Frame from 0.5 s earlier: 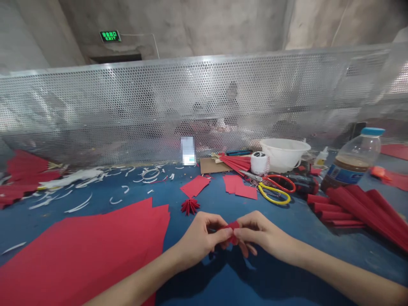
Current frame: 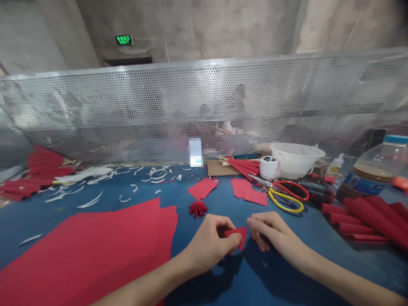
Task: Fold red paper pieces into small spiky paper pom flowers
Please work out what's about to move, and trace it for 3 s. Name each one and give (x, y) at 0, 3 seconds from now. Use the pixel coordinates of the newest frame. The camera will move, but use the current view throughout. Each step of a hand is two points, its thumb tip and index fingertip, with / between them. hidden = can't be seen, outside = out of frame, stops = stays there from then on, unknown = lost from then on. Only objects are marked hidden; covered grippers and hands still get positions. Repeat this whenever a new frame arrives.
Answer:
right hand: (247, 216)/(256, 240) (198, 147)/(199, 150)

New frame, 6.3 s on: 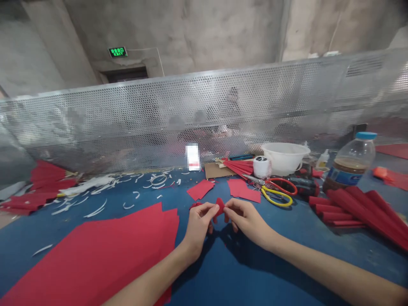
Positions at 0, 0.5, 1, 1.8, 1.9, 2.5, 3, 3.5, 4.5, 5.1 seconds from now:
small folded red paper piece: (219, 207) (220, 207) (224, 208) (226, 210) (223, 214) (224, 216) (228, 216) (226, 223) (228, 230) (228, 230)
left hand: (219, 204)/(222, 212) (221, 205)/(223, 207) (224, 210)/(223, 210) (223, 211)/(220, 212) (222, 210)/(219, 212) (224, 212)/(222, 208) (227, 215)/(224, 213) (225, 213)/(226, 220) (227, 220)/(228, 227) (227, 219)/(229, 227)
right hand: (223, 209)/(223, 216) (226, 203)/(227, 211) (227, 207)/(226, 210) (226, 210)/(225, 208) (225, 212)/(224, 212) (225, 212)/(226, 217) (227, 208)/(226, 210) (226, 216)/(228, 216) (227, 217)/(230, 224) (228, 219)/(230, 224)

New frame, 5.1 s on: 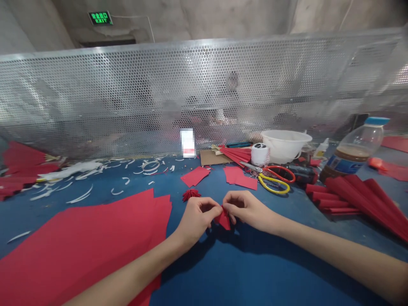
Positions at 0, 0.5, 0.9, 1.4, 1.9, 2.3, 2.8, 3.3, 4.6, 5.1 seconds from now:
small folded red paper piece: (223, 218) (225, 224) (224, 219) (221, 213) (216, 207) (216, 209) (215, 209) (217, 209) (228, 215) (230, 214)
left hand: (222, 208)/(224, 215) (224, 214)/(225, 220) (222, 209)/(224, 215) (223, 204)/(222, 203) (219, 198)/(215, 194) (222, 201)/(218, 201) (220, 201)/(217, 199) (220, 202)/(223, 200) (224, 210)/(222, 206) (227, 216)/(226, 206)
right hand: (223, 207)/(226, 213) (225, 211)/(230, 217) (225, 207)/(228, 215) (224, 205)/(226, 212) (226, 210)/(221, 207) (225, 212)/(222, 207) (223, 209)/(222, 210) (222, 205)/(223, 203) (223, 206)/(224, 211) (224, 204)/(227, 212)

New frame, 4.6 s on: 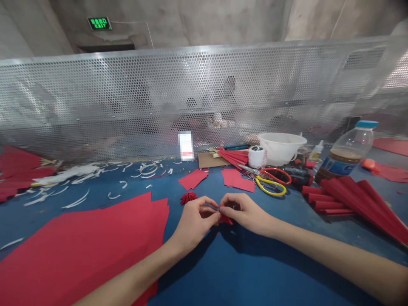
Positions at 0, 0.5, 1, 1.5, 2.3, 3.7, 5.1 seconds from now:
small folded red paper piece: (225, 218) (227, 218) (219, 213) (217, 211) (217, 205) (218, 206) (222, 215)
left hand: (221, 214)/(219, 209) (224, 220)/(223, 210) (220, 208)/(219, 202) (220, 205)/(217, 205) (217, 201)/(218, 204) (221, 210)/(220, 221) (222, 218)/(219, 226)

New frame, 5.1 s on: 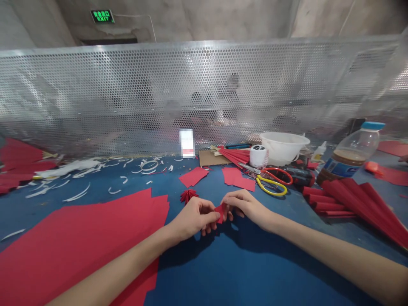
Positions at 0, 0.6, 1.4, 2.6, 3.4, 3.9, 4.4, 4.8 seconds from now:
small folded red paper piece: (221, 212) (220, 215) (220, 226) (219, 214) (221, 214) (219, 214) (219, 217) (218, 230)
left hand: (222, 215)/(219, 223) (221, 218)/(217, 226) (222, 226)/(219, 233) (223, 212)/(221, 211) (222, 214)/(221, 210) (219, 210)/(220, 205) (224, 209)/(220, 218) (227, 223)/(223, 235)
right hand: (222, 200)/(225, 216) (224, 202)/(224, 211) (223, 220)/(226, 227) (223, 211)/(223, 214) (225, 214)/(227, 211) (223, 210)/(225, 218) (223, 215)/(224, 222) (227, 231)/(232, 238)

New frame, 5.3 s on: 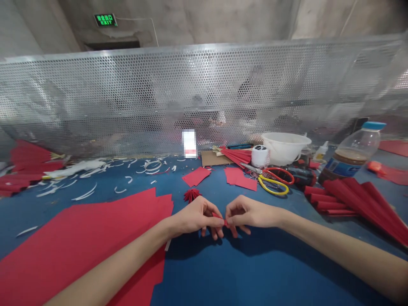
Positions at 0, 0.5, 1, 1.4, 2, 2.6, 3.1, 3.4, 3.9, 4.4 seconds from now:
small folded red paper piece: (222, 221) (225, 219) (223, 217) (222, 217) (222, 211) (221, 210) (222, 204) stops
left hand: (228, 223)/(225, 227) (229, 216)/(226, 227) (224, 207)/(226, 222) (226, 211)/(226, 221) (224, 207)/(222, 214) (224, 218)/(230, 223) (226, 210)/(226, 219) (224, 205)/(222, 208) (223, 206)/(224, 210) (222, 206)/(223, 205)
right hand: (228, 223)/(230, 232) (233, 222)/(235, 230) (234, 221)/(236, 228) (227, 218)/(234, 227) (224, 220)/(223, 213) (222, 212)/(225, 212) (223, 206)/(226, 205) (222, 210)/(225, 208) stops

